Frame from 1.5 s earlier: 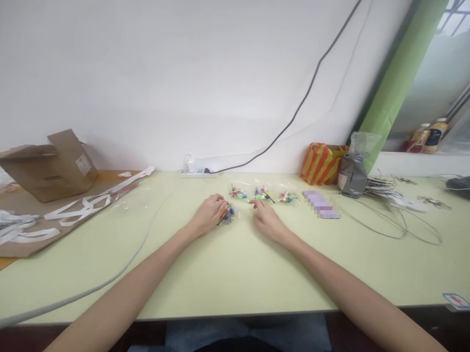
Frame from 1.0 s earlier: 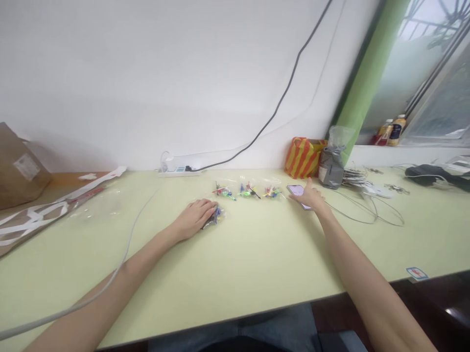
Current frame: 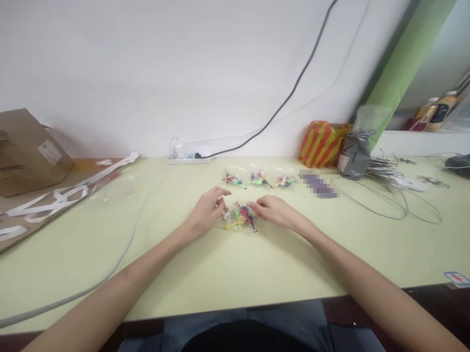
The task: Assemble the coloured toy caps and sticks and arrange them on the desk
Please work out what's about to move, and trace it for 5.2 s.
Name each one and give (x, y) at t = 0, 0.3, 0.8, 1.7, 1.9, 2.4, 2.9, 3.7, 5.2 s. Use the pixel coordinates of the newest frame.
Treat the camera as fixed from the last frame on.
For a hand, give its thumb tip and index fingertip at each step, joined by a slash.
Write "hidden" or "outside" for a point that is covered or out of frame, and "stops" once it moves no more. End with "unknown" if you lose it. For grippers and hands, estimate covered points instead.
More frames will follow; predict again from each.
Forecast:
clear plastic bag: (237, 217) (242, 216) (251, 218) (278, 181) (284, 173) (268, 173) (268, 176) (236, 179) (223, 177)
black toy stick: (252, 223) (256, 220) (260, 218) (278, 192) (257, 231) stops
red toy stick with cap: hidden hidden hidden (261, 195) (253, 223) stops
green toy stick with cap: hidden hidden hidden (260, 193) (251, 211) stops
left hand: (225, 199)/(234, 198) (236, 209)/(244, 205) (241, 212)/(244, 196) unknown
right hand: (251, 202)/(263, 215) (259, 202)/(268, 211) (255, 207)/(255, 198) (286, 166)/(290, 165) (298, 159)/(302, 157) (287, 171)/(296, 162) (285, 173)/(292, 163) (250, 190)/(251, 186) (258, 197)/(255, 206)

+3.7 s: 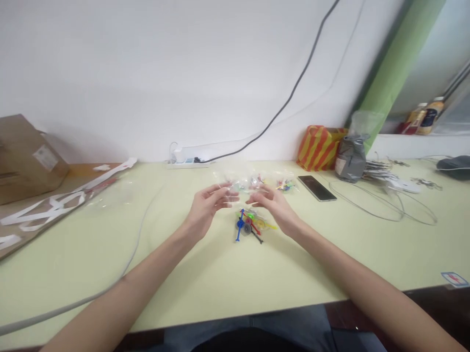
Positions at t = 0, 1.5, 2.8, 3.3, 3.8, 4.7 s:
clear plastic bag: (238, 186) (222, 183) hidden hidden hidden hidden
left hand: (230, 187)/(235, 186) (224, 189)/(206, 171) (211, 202)/(215, 190) (217, 205)/(222, 194) (216, 195)/(219, 189) (249, 218)/(247, 207)
right hand: (251, 195)/(251, 191) (258, 202)/(255, 211) (258, 205)/(248, 204) (259, 206)/(254, 201) (266, 192)/(259, 188) (243, 213)/(254, 211)

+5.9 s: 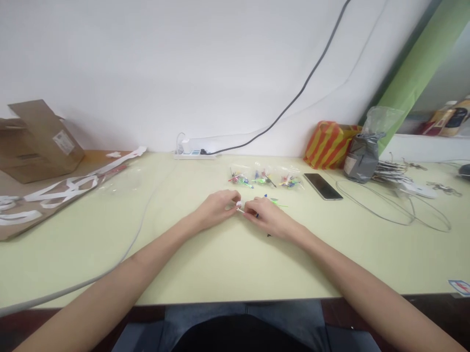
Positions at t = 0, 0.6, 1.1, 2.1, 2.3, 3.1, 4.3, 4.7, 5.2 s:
white toy stick: (243, 210) (248, 217) (252, 221) stops
blue toy cap: hidden hidden hidden hidden (265, 201) (260, 200) (248, 203) (245, 212) (243, 208)
blue toy stick: (240, 218) (240, 218) hidden hidden (266, 202) (257, 194) (250, 202) (250, 212) (251, 213)
left hand: (238, 206)/(239, 205) (242, 214)/(241, 214) (243, 214)/(241, 214) (243, 214)/(242, 214) (244, 214)/(243, 214) (249, 229)/(257, 221) (249, 209)/(247, 207) (248, 219)/(245, 216) (246, 214)/(244, 214)
right hand: (247, 214)/(253, 220) (253, 200)/(255, 212) (256, 212)/(248, 218) (248, 215)/(248, 218) (255, 204)/(254, 206) (264, 201)/(258, 198) (247, 207)/(251, 207) stops

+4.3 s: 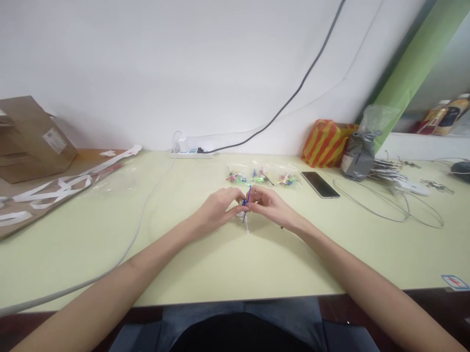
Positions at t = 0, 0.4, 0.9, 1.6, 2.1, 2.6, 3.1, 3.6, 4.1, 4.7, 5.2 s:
blue toy cap: (245, 202) (242, 212) (240, 208) (234, 205) (235, 206) (238, 205) stops
blue toy stick: (248, 201) (245, 212) (245, 214) (254, 218) (258, 220) (257, 218) (253, 223) (249, 220) (253, 224) stops
black toy stick: (282, 227) (282, 227) (282, 227) (282, 227) (282, 227) (282, 227) (282, 227) (282, 227) (282, 227) (274, 208) (268, 184)
left hand: (247, 209)/(245, 206) (246, 218)/(243, 215) (244, 213)/(242, 214) (236, 199)/(236, 203) (236, 200)/(238, 203) (239, 204)/(239, 203) (240, 204)/(241, 206) (239, 203)/(243, 203) (238, 199)/(242, 201) (239, 202)/(247, 203) (243, 204)/(247, 204)
right hand: (244, 206)/(249, 206) (243, 210)/(248, 212) (246, 208)/(249, 210) (255, 207)/(253, 205) (254, 206)/(256, 210) (262, 215)/(259, 219) (257, 214)/(255, 219) (253, 216)/(253, 220) (263, 200)/(262, 203) (268, 210)/(268, 210) (254, 188)/(257, 189)

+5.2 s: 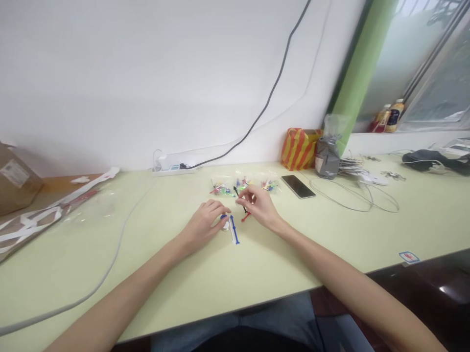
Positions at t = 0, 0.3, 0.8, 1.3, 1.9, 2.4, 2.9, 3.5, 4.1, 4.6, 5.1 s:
black toy cap: (242, 202) (234, 207) (227, 215) (228, 214) (231, 215) (229, 223) (226, 215) (226, 236) (222, 242) (222, 242) (225, 238)
black toy stick: (240, 199) (234, 206) (228, 210) (230, 211) (233, 216) (230, 215) (237, 211) (251, 232) (251, 236) (247, 237) (240, 230)
left hand: (228, 217)/(232, 216) (232, 221)/(230, 213) (234, 221)/(227, 220) (229, 218)/(230, 210) (232, 220)/(233, 217) (230, 232)/(231, 226) (228, 223)/(229, 220) (224, 244)/(229, 239) (224, 252)/(223, 244) (224, 252)/(221, 243) (224, 246)/(226, 241)
right hand: (236, 200)/(240, 201) (231, 208)/(235, 203) (224, 216)/(228, 212) (227, 213)/(233, 209) (230, 207)/(234, 211) (229, 216)/(232, 220) (233, 202)/(241, 206) (239, 215)/(248, 224) (250, 231)/(250, 231) (249, 231)/(246, 232) (244, 225)/(241, 230)

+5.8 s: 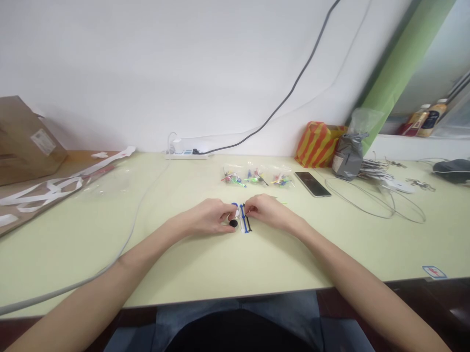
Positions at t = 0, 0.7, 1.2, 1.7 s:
left hand: (232, 229)/(227, 223) (234, 227)/(222, 225) (238, 229)/(222, 226) (239, 208)/(224, 218)
right hand: (251, 214)/(248, 218) (248, 216)/(249, 217) (262, 200)/(262, 201) (257, 201)/(258, 201)

